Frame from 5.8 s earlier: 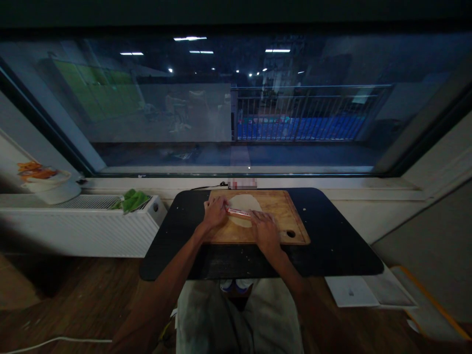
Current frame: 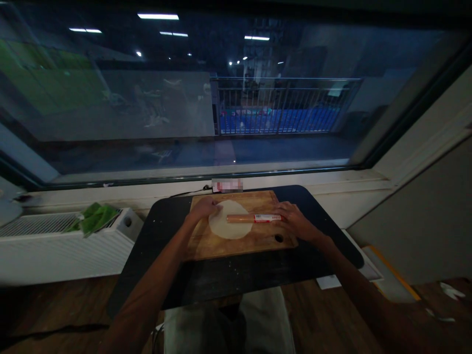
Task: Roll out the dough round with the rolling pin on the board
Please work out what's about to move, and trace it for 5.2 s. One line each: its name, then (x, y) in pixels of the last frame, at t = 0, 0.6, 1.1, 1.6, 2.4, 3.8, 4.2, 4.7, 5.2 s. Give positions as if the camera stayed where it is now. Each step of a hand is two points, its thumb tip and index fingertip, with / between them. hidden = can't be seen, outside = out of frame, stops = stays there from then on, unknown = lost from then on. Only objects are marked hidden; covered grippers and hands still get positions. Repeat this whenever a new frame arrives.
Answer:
wooden rolling pin with red and white label: (255, 218) (230, 225) (229, 226) (228, 220) (227, 211) (226, 221) (226, 217) (224, 213) (224, 211)
flat dough round: (231, 219) (227, 228) stops
left hand: (219, 208)/(214, 211) (202, 210)/(199, 211) (212, 216)/(211, 211) (212, 208)/(209, 203) (209, 196)/(209, 190) (206, 212)/(205, 197) (206, 206)/(203, 193) (206, 200)/(204, 189) (207, 197)/(207, 194)
right hand: (271, 220)/(267, 215) (244, 228)/(245, 224) (242, 212)/(245, 200) (240, 201)/(241, 192) (237, 187)/(238, 181) (244, 212)/(241, 200) (241, 205)/(240, 193) (239, 200)/(238, 188) (238, 192)/(241, 188)

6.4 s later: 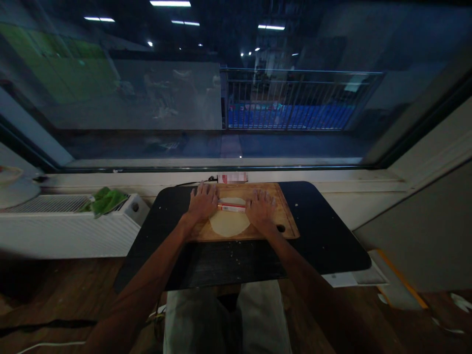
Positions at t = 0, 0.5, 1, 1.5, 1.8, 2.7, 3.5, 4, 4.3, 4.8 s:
wooden rolling pin with red and white label: (231, 207) (231, 205) (230, 205) (232, 206) (231, 210) (230, 219) (248, 186) (246, 189) (252, 184) (244, 190)
flat dough round: (230, 217) (230, 217) (230, 217) (230, 217) (230, 217) (230, 217) (233, 219) (231, 220) (228, 205) (234, 218)
left hand: (214, 196)/(215, 187) (214, 192)/(212, 184) (212, 192)/(209, 186) (214, 197)/(213, 190) (216, 201)/(215, 192) (209, 216)/(211, 205) (239, 209)/(241, 200) (242, 207)/(238, 203) (228, 193)/(224, 192) (219, 215)/(216, 216)
right hand: (250, 198)/(253, 190) (247, 188)/(249, 180) (239, 179)/(240, 172) (248, 196)/(248, 186) (248, 203)/(250, 195) (250, 226)/(246, 214) (268, 201)/(265, 195) (267, 205)/(263, 196) (271, 202)/(269, 194) (266, 204)/(262, 198)

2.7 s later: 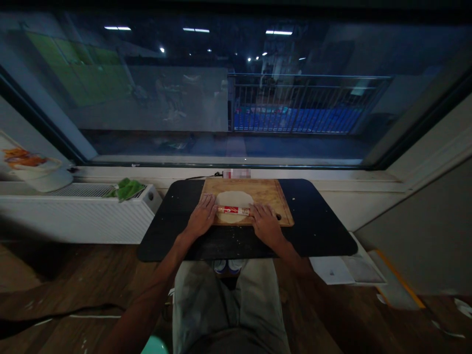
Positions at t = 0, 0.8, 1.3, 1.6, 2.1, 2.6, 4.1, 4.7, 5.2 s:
wooden rolling pin with red and white label: (233, 210) (250, 182) (249, 185) (254, 180) (246, 185) (241, 187) (234, 196) (235, 199) (235, 204)
left hand: (215, 206)/(216, 198) (242, 203)/(243, 195) (245, 200)/(241, 197) (232, 188)/(229, 188) (223, 206)/(221, 208) (223, 201)/(217, 199) (220, 190)/(221, 186) (220, 189)/(220, 181) (221, 196)/(220, 189)
right hand: (251, 217)/(248, 206) (268, 196)/(265, 191) (267, 199)/(264, 192) (270, 197)/(269, 190) (266, 199)/(263, 193) (263, 199)/(259, 193) (250, 191)/(246, 189) (245, 183)/(244, 178) (249, 193)/(247, 183)

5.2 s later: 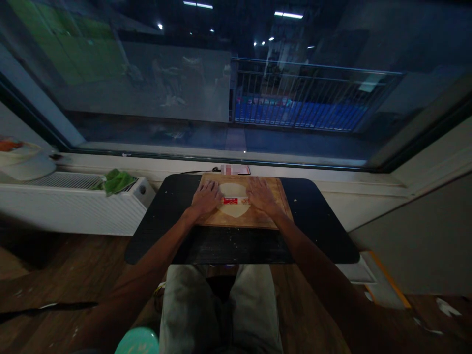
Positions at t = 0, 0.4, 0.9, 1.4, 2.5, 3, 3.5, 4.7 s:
wooden rolling pin with red and white label: (234, 201) (234, 203) (235, 204) (235, 199) (233, 203) (246, 190) (263, 185) (238, 188)
left hand: (219, 193)/(218, 184) (217, 196)/(218, 189) (219, 197)/(220, 190) (220, 191)/(216, 182) (223, 184)/(223, 175) (214, 177)/(219, 175) (242, 197)/(240, 185) (218, 185)/(215, 188)
right hand: (248, 190)/(247, 179) (251, 198)/(251, 187) (252, 198)/(254, 188) (249, 187)/(247, 175) (241, 211)/(250, 198) (261, 204)/(261, 195) (271, 202)/(270, 196) (248, 204)/(248, 198)

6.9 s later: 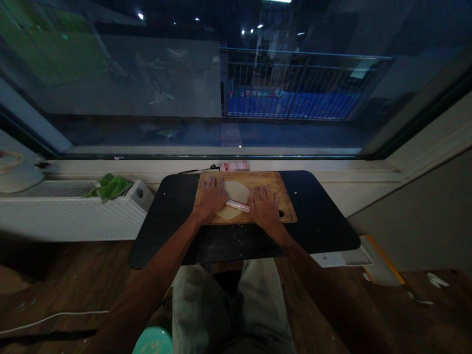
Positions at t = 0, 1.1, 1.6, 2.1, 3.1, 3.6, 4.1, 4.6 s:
wooden rolling pin with red and white label: (237, 206) (240, 196) (237, 200) (234, 204) (238, 191) (236, 199) (234, 201) (234, 193)
left hand: (223, 190)/(221, 178) (227, 172)/(222, 163) (225, 177)/(219, 169) (220, 189)/(215, 179) (224, 169)/(218, 163) (221, 187)/(218, 179) (218, 195)/(216, 185) (218, 179)/(215, 171)
right hand: (251, 197)/(252, 188) (256, 177)/(255, 169) (252, 187)/(253, 186) (247, 198)/(249, 187) (252, 170)/(250, 168) (247, 187)/(248, 184) (245, 194)/(244, 185) (241, 174)/(241, 170)

